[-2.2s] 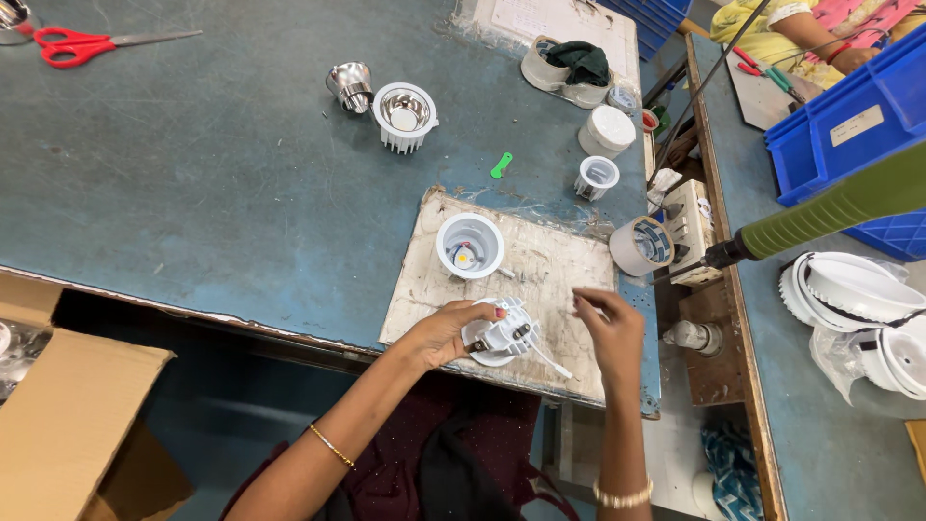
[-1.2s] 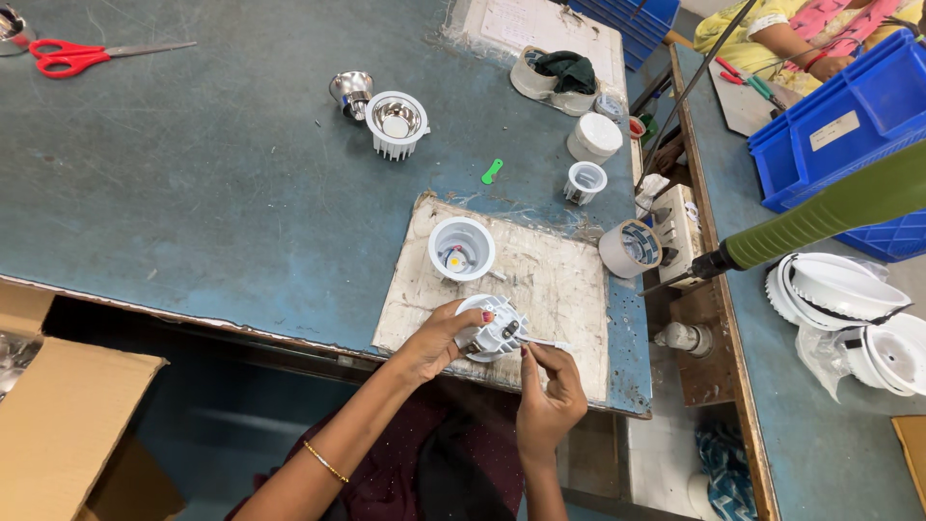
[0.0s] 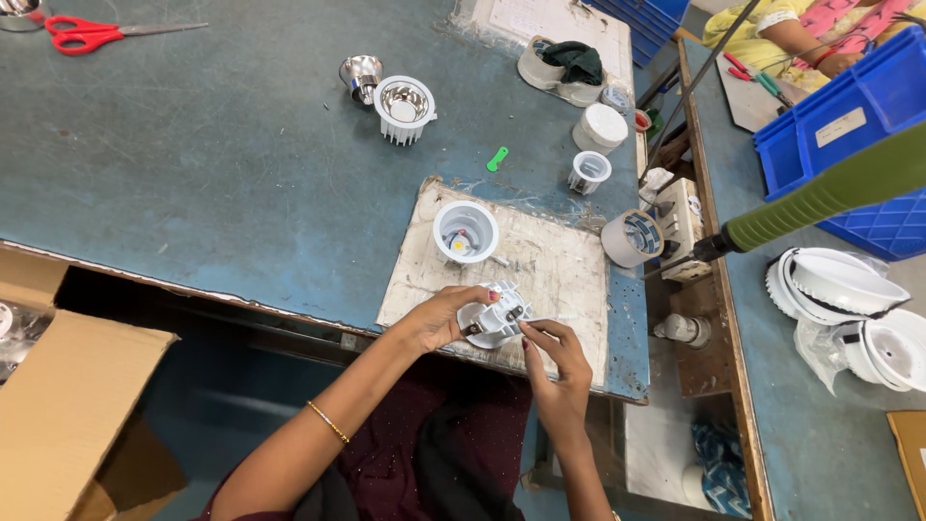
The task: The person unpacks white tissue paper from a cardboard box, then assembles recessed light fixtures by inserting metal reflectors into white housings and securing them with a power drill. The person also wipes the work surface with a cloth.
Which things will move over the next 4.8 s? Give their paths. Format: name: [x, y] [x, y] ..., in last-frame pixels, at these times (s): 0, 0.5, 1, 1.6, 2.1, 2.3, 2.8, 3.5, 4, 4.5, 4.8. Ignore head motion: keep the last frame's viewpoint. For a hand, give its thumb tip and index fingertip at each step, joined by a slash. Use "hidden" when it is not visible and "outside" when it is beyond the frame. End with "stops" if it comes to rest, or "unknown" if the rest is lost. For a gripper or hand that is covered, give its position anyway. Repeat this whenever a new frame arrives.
white finned light housing: [493, 316] [489, 336] [450, 341] [482, 345] [491, 342] [486, 338] [490, 336] [499, 334] stops
green electric screwdriver: [817, 200] [817, 200] [817, 200] [817, 200] [817, 200] [817, 200] [817, 200] [852, 182] [807, 246] [711, 207] [693, 202]
left hand: [490, 296]/[501, 299] [481, 309]/[496, 317] [432, 309]/[445, 323] [475, 311]/[496, 297] [503, 375]/[503, 305] [498, 372]/[504, 306] [505, 371]/[511, 299] stops
right hand: [527, 349]/[524, 329] [526, 363]/[514, 346] [489, 372]/[485, 363] [494, 379]/[487, 368] [479, 382]/[477, 365] [471, 380]/[468, 361] [471, 378]/[472, 360] outside/[833, 147] [922, 299]/[744, 268] [826, 277]/[675, 241] [806, 275]/[659, 252]

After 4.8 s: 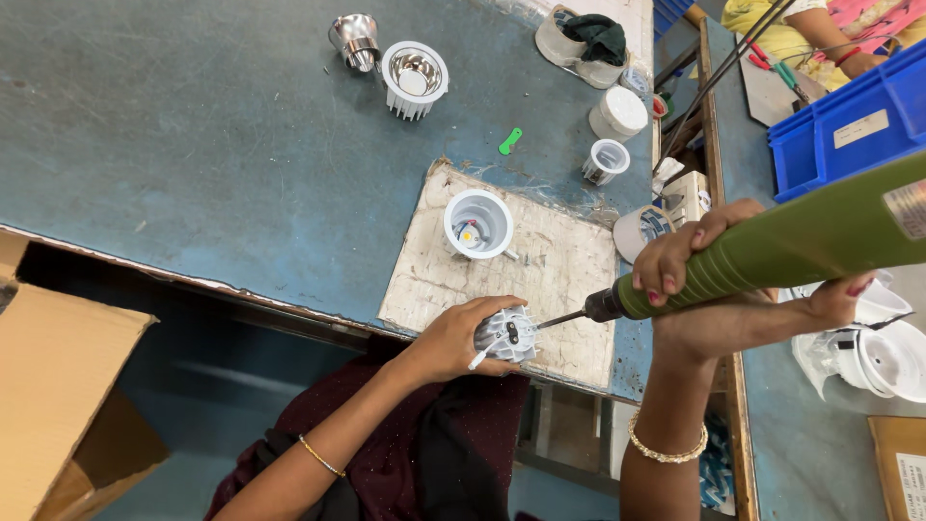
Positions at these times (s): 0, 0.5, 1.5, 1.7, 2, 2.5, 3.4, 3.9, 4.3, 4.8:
white finned light housing: [506, 334] [508, 333] [506, 347] [504, 345] [502, 343] [502, 341] [502, 360] [491, 359] [453, 332] [370, 281]
green electric screwdriver: [781, 243] [754, 234] [816, 261] [778, 257] [747, 240] [693, 215] [769, 252] [891, 244] [896, 220] [896, 220]
left hand: [513, 375]/[521, 302] [515, 375]/[523, 302] [515, 377]/[521, 306] [514, 377]/[524, 305] [514, 376]/[523, 305] [516, 374]/[525, 303] [510, 389]/[519, 308] [462, 308]/[496, 307] [408, 274]/[465, 281] [330, 248]/[378, 258]
right hand: [873, 319]/[700, 274] [859, 309]/[687, 267] [906, 327]/[699, 264] [866, 333]/[666, 277] [844, 315]/[651, 263] [721, 297]/[629, 220] [829, 329]/[679, 256] outside/[898, 223] [602, 312]/[609, 278] [412, 273]/[403, 271]

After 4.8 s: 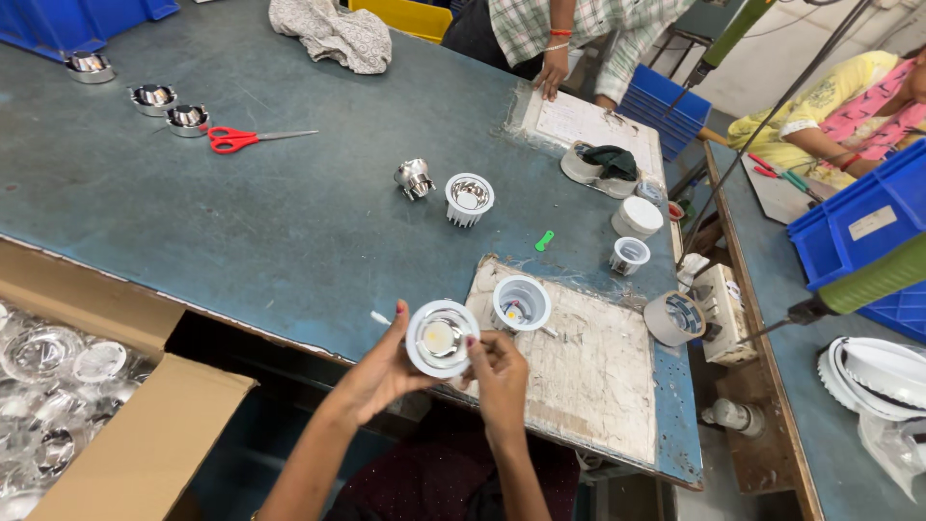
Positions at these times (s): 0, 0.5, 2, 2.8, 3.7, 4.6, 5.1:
white finned light housing: [443, 339] [392, 269] [368, 264] stops
white finned light housing: [521, 304] [519, 310] [544, 363] [544, 363] [540, 390] stops
shiny metal reflector cup: [414, 179] [414, 179] [580, 407] [589, 441] [552, 385] stops
left hand: [410, 317]/[443, 329] [386, 255]/[377, 279] [547, 436]/[547, 431] [538, 431]/[500, 320] [543, 424]/[529, 353] stops
right hand: [471, 341]/[463, 341] [507, 335]/[520, 329] [570, 431]/[568, 396] [603, 446]/[585, 443] [563, 389]/[577, 388] [527, 398]/[555, 354] [527, 405]/[557, 362]

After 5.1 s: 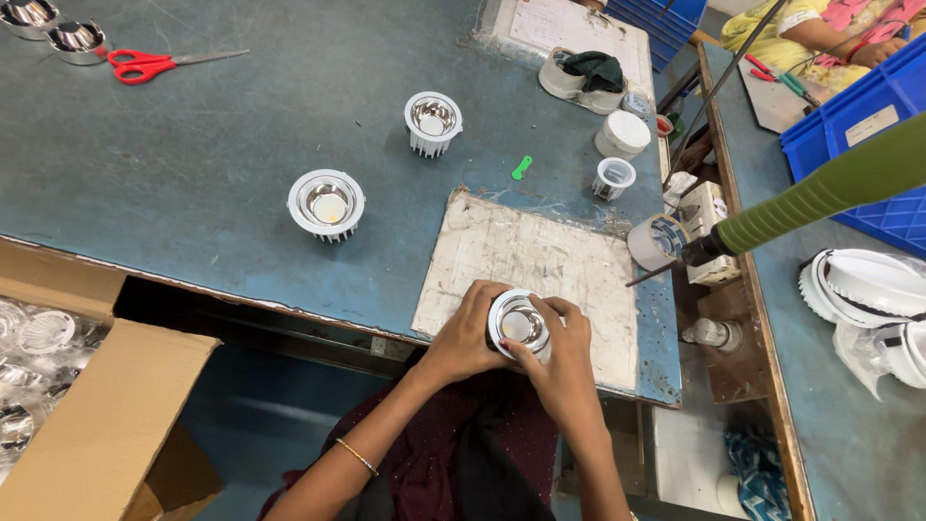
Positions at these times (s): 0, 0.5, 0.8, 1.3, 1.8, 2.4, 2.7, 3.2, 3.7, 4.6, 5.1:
white finned light housing: [518, 324] [513, 323] [515, 321] [522, 325] [509, 347] [513, 346] [509, 344] [512, 332] [515, 323] stops
left hand: [525, 364]/[510, 289] [522, 360]/[516, 281] [522, 360]/[510, 284] [524, 360]/[525, 294] [528, 348]/[501, 306] [494, 301]/[485, 302] [514, 383]/[503, 306] [516, 370]/[515, 309] [525, 363]/[519, 304] [526, 360]/[518, 300] [525, 356]/[517, 296]
right hand: [505, 343]/[535, 297] [521, 371]/[529, 327] [534, 358]/[540, 336] [543, 358]/[545, 339] [559, 350]/[550, 349] [537, 377]/[528, 371] [515, 387]/[504, 381] [502, 391]/[493, 388] [559, 263]/[562, 249] [559, 334]/[563, 321] [551, 336]/[552, 321]

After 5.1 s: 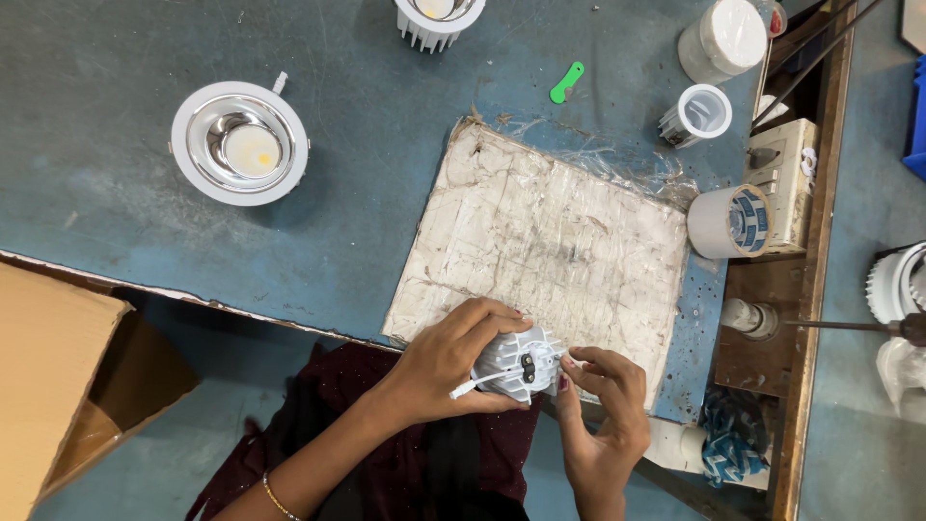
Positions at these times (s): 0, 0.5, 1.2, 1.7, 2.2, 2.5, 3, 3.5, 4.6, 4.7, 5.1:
white finned light housing: [517, 362] [517, 370] [500, 379] [492, 378] [484, 379] [485, 382] [502, 369] [512, 371] stops
green electric screwdriver: [906, 329] [906, 329] [906, 329] [906, 329] [906, 329] [906, 329] [906, 329] [906, 329] outside outside [923, 392]
left hand: [522, 409]/[523, 327] [516, 424]/[524, 324] [500, 381]/[536, 374] [512, 368]/[532, 356] [507, 368]/[527, 362] [505, 371]/[528, 363] [496, 421]/[545, 323] [512, 423]/[540, 327] stops
right hand: [559, 381]/[565, 363] [571, 267]/[583, 257] [553, 402]/[558, 383] [513, 392]/[519, 382] [511, 389]/[516, 376] [512, 396]/[516, 379] [508, 407]/[509, 384] outside outside/[878, 411] outside/[870, 407] outside/[878, 416]

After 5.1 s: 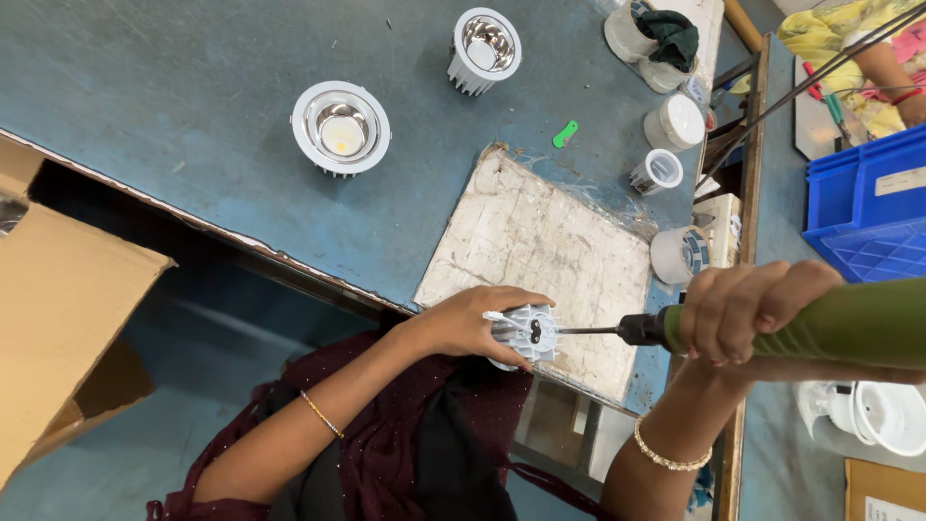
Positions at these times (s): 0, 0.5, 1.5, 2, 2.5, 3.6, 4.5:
white finned light housing: [525, 334] [526, 334] [521, 335] [525, 334] [529, 334] [503, 282] [523, 276]
shiny metal reflector cup: hidden hidden hidden hidden hidden [502, 286] [527, 275]
green electric screwdriver: [810, 324] [795, 301] [809, 310] [791, 335] [746, 329] [914, 332] outside
left hand: [522, 373]/[548, 302] [522, 372]/[548, 304] [523, 372]/[548, 303] [525, 371]/[551, 302] [525, 371]/[550, 301] [486, 242]/[510, 249] [499, 264]/[487, 279]
right hand: [923, 361]/[784, 325] [882, 328]/[749, 317] outside/[742, 305] [754, 293]/[750, 299] [685, 284]/[722, 278] [710, 352]/[781, 347] [544, 289]/[537, 281]

